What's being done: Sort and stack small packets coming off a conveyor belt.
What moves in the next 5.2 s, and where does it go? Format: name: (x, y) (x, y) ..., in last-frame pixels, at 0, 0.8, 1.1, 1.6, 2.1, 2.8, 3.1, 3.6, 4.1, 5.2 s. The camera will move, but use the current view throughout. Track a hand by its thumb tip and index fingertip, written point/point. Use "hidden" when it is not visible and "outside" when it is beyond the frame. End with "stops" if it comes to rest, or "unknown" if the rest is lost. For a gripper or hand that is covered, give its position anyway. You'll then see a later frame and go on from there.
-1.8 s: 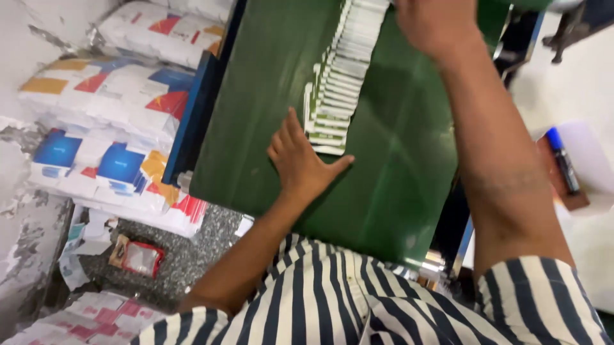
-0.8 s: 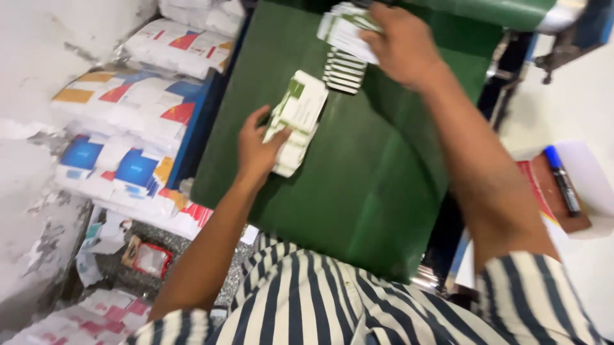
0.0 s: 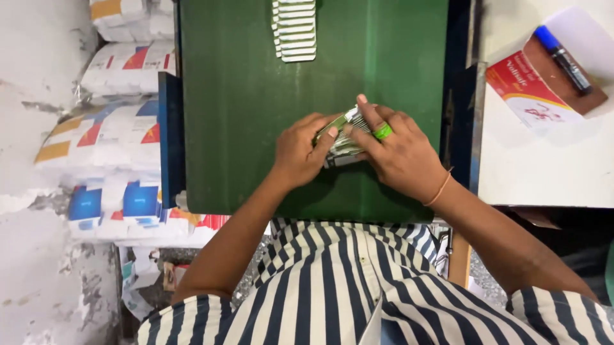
stack of green-and-white packets: (345, 137) (343, 149) (345, 143) (350, 126) (350, 134) (351, 147) (354, 152) (353, 153) (352, 155) (363, 153)
left hand: (334, 129)/(340, 116) (331, 137)/(336, 130) (337, 133)/(336, 126) (340, 121)/(340, 114) (337, 129)/(339, 121) (347, 143)/(347, 136) (349, 146)/(349, 140) (343, 149)/(348, 140) (344, 143)/(344, 142) (353, 139)/(350, 143)
right hand: (359, 156)/(352, 130) (359, 170)/(350, 136) (359, 159)/(350, 127) (361, 148)/(363, 112) (357, 154)/(367, 117) (364, 167)/(367, 133) (362, 171)/(362, 140) (363, 175)/(359, 149) (363, 178)/(358, 149) (381, 166)/(371, 143)

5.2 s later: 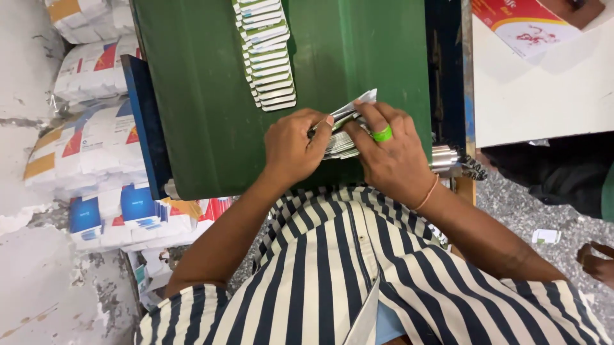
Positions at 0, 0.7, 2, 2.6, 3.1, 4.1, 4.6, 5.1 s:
stack of green-and-white packets: (342, 132) (335, 130) (337, 119) (371, 142) (322, 99) (220, 10) (345, 101) (364, 110)
left hand: (331, 119)/(330, 124) (304, 120)/(312, 129) (353, 132)/(343, 91) (372, 151)/(361, 114) (279, 173)/(202, 159) (218, 152)/(193, 136) (309, 123)/(333, 89) (332, 125)/(368, 83)
right hand: (362, 144)/(349, 121) (362, 156)/(349, 138) (363, 133)/(344, 89) (369, 160)/(373, 120) (223, 17)/outside (241, 29)/outside (360, 136)/(360, 99) (382, 147)/(381, 110)

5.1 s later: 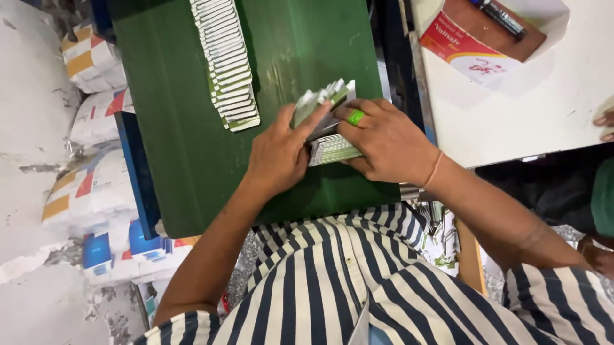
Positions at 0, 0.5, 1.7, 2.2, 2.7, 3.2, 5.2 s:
stack of green-and-white packets: (328, 129) (326, 142) (323, 142) (325, 150) (329, 151) (332, 141) hidden
left hand: (302, 146)/(327, 105) (318, 131)/(317, 113) (320, 135)/(323, 120) (324, 143)/(325, 107) (332, 129)/(340, 90) (328, 147)/(322, 99) (264, 176)/(189, 164)
right hand: (350, 162)/(343, 129) (353, 172)/(341, 141) (343, 170)/(341, 128) (347, 179)/(333, 143) (348, 170)/(333, 136) (339, 168)/(315, 106) unknown

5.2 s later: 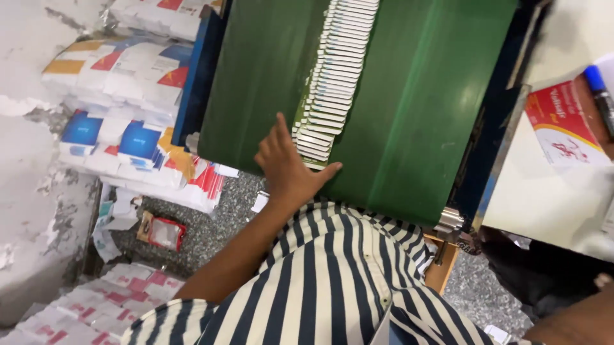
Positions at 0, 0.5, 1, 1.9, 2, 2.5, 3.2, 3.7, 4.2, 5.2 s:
stack of green-and-white packets: hidden hidden hidden hidden hidden outside outside (365, 163) (373, 192) (420, 234)
bunch of green-and-white packets: (324, 120) (329, 115) (324, 132) (319, 119) (353, 94) hidden hidden hidden hidden hidden
left hand: (335, 163)/(276, 115) (337, 157)/(293, 97) (325, 140)/(301, 109) (317, 144)/(304, 88) (339, 138)/(338, 78) (455, 5)/outside outside (346, 177)/(352, 135) (354, 176)/(355, 148) (384, 190)/(394, 186)

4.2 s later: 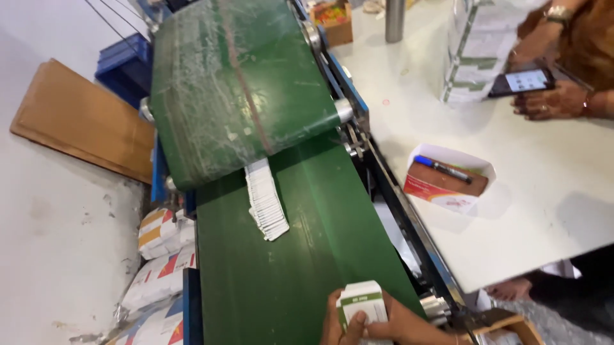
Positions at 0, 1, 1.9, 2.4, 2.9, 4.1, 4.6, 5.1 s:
stack of green-and-white packets: (363, 312) (401, 321) (415, 266) (402, 259) (409, 265) (563, 248) (519, 143) (519, 143)
bunch of green-and-white packets: hidden hidden hidden hidden hidden (309, 261) (318, 272) (318, 279)
left hand: (358, 311)/(347, 287) (378, 306)/(390, 298) (323, 269)/(318, 240) (378, 289)/(357, 239) (390, 282)/(382, 256) (283, 296)/(274, 284) (296, 281)/(305, 283) (290, 288)/(294, 291)
right hand: (365, 328)/(358, 292) (422, 323)/(382, 318) (436, 269)/(412, 254) (397, 275)/(398, 254) (407, 291)/(427, 253) (562, 233)/(585, 242) (320, 260)/(326, 268) (318, 270)/(320, 273)

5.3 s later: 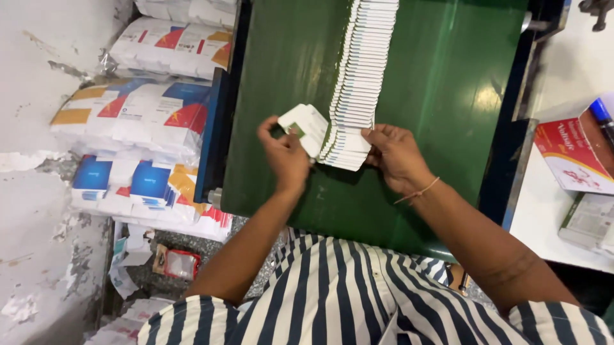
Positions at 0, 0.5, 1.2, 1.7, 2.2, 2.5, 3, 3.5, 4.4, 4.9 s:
bunch of green-and-white packets: (349, 134) (348, 140) (345, 112) (346, 78) (384, 125) (454, 12) outside outside (473, 51) (454, 69)
left hand: (296, 127)/(284, 119) (320, 122)/(338, 129) (329, 112)/(324, 105) (337, 72)/(343, 67) (364, 155)/(364, 98) (438, 37)/outside outside outside (477, 48)/outside (455, 83)/(478, 12)
right hand: (364, 131)/(361, 134) (363, 133)/(363, 136) (352, 47)/outside (351, 66)/(356, 43) (392, 150)/(418, 113) (449, 47)/(502, 4) (482, 16)/outside (487, 34)/outside (480, 71)/outside (456, 100)/(486, 36)

